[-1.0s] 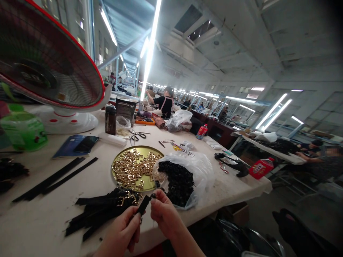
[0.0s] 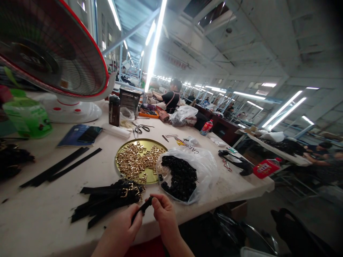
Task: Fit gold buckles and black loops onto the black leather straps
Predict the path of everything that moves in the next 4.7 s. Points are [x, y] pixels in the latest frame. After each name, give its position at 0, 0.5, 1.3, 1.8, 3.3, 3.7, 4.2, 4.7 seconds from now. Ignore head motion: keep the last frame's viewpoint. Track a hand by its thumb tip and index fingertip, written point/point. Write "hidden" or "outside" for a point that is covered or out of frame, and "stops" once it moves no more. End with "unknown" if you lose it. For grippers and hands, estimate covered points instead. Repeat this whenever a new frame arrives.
black leather strap: [143, 208] [144, 213] [143, 204] [144, 206] [146, 221] [142, 215] [127, 208] [125, 205]
left hand: [142, 211]/[142, 221] [147, 213]/[150, 216] unknown
right hand: [153, 199]/[150, 198] [155, 204]/[154, 201] [155, 199]/[149, 202] [156, 194]/[150, 189] [141, 225]/[141, 211] [145, 213]/[146, 212] [161, 196]/[160, 197] [148, 175]/[146, 173]

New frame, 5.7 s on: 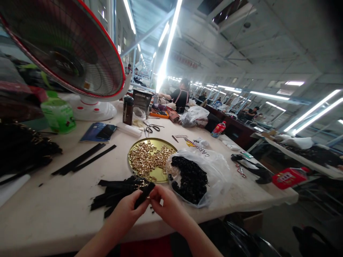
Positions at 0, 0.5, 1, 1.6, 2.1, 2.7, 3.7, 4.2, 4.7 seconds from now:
black leather strap: [142, 197] [141, 200] [142, 204] [154, 206] [151, 209] [153, 211] [155, 205] [154, 202] [152, 198]
gold buckle: [148, 198] [151, 201] [152, 206] [149, 209] [147, 211] [149, 211] [149, 207] hidden hidden
left hand: [151, 200]/[148, 204] [151, 200]/[149, 204] [150, 204]/[145, 214] [150, 211]/[148, 220] [154, 213]/[147, 221] [153, 214]/[149, 223] [154, 211]/[146, 220] unknown
right hand: [153, 201]/[147, 196] [147, 212]/[147, 194] [149, 211]/[149, 203] [149, 212]/[148, 209] [154, 206]/[150, 213] [153, 212]/[153, 216] [155, 208]/[152, 214] [183, 178]/[181, 176] [170, 178]/[167, 178]

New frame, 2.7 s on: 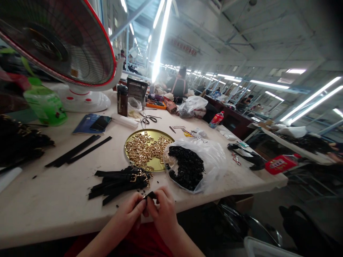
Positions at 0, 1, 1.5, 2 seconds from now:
black leather strap: [148, 197] [151, 192] [149, 189] [148, 185]
right hand: [149, 198]/[149, 202] [151, 194]/[148, 200] [180, 167]/[177, 165] [165, 167]/[162, 167]

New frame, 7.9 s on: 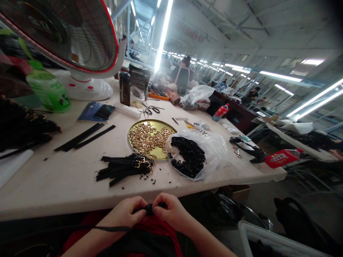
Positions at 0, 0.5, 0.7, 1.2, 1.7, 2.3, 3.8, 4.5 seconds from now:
black leather strap: [146, 208] [142, 209] [142, 214] [149, 229] [143, 229] [136, 223] hidden hidden
black leather strap: [95, 136] [95, 136] [95, 136] [95, 136] [95, 136] [95, 136] [121, 140] [154, 180]
small black loop: [150, 208] [147, 208] [148, 212] [152, 228] [148, 227] [141, 220] hidden hidden
left hand: [145, 211]/[148, 212] [146, 214]/[145, 212] [145, 219]/[146, 215] [153, 231]/[149, 230] [145, 234]/[146, 232] [136, 228]/[137, 236] [117, 131]/[117, 134] [152, 175]/[153, 183]
right hand: [155, 209]/[154, 208] [151, 205]/[154, 206] [152, 207]/[155, 208] [155, 227]/[154, 229] [155, 225]/[153, 224] [148, 221]/[146, 220] [138, 148]/[133, 156] [157, 173]/[159, 178]

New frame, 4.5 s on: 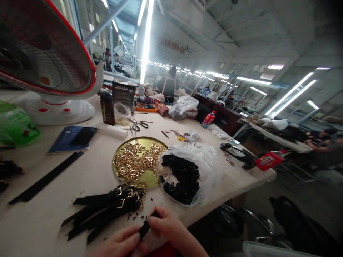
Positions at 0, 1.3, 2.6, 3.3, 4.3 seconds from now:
black leather strap: [145, 228] [136, 213] [118, 204] [114, 248] [134, 227]
gold buckle: hidden hidden hidden [133, 229] [138, 222]
left hand: [141, 228]/[144, 232] [138, 218]/[140, 227] [127, 199]/[128, 210] [135, 220]/[132, 230] [139, 228]/[142, 233]
right hand: [149, 216]/[152, 221] [146, 201]/[144, 200] [151, 168]/[151, 167] [142, 230]/[133, 234] [141, 222]/[142, 218]

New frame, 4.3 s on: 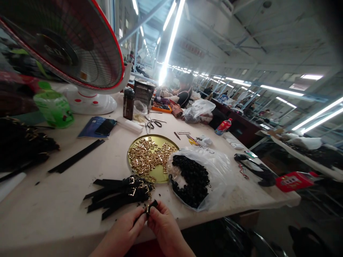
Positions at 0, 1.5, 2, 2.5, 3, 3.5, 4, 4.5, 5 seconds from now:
black leather strap: [145, 213] [154, 213] [153, 208] [152, 203] [145, 201] [144, 207] [145, 212] [146, 213] [144, 216]
small black loop: hidden hidden hidden [175, 180] [157, 194] [156, 202] [151, 210] [151, 211] [148, 214]
right hand: [151, 210]/[151, 207] [164, 208]/[160, 212] [185, 177]/[186, 177] [176, 180]/[175, 180] [159, 194]/[160, 195] [158, 200]/[158, 202] [155, 208]/[155, 213] [154, 209]/[154, 213] [151, 213]/[153, 218]

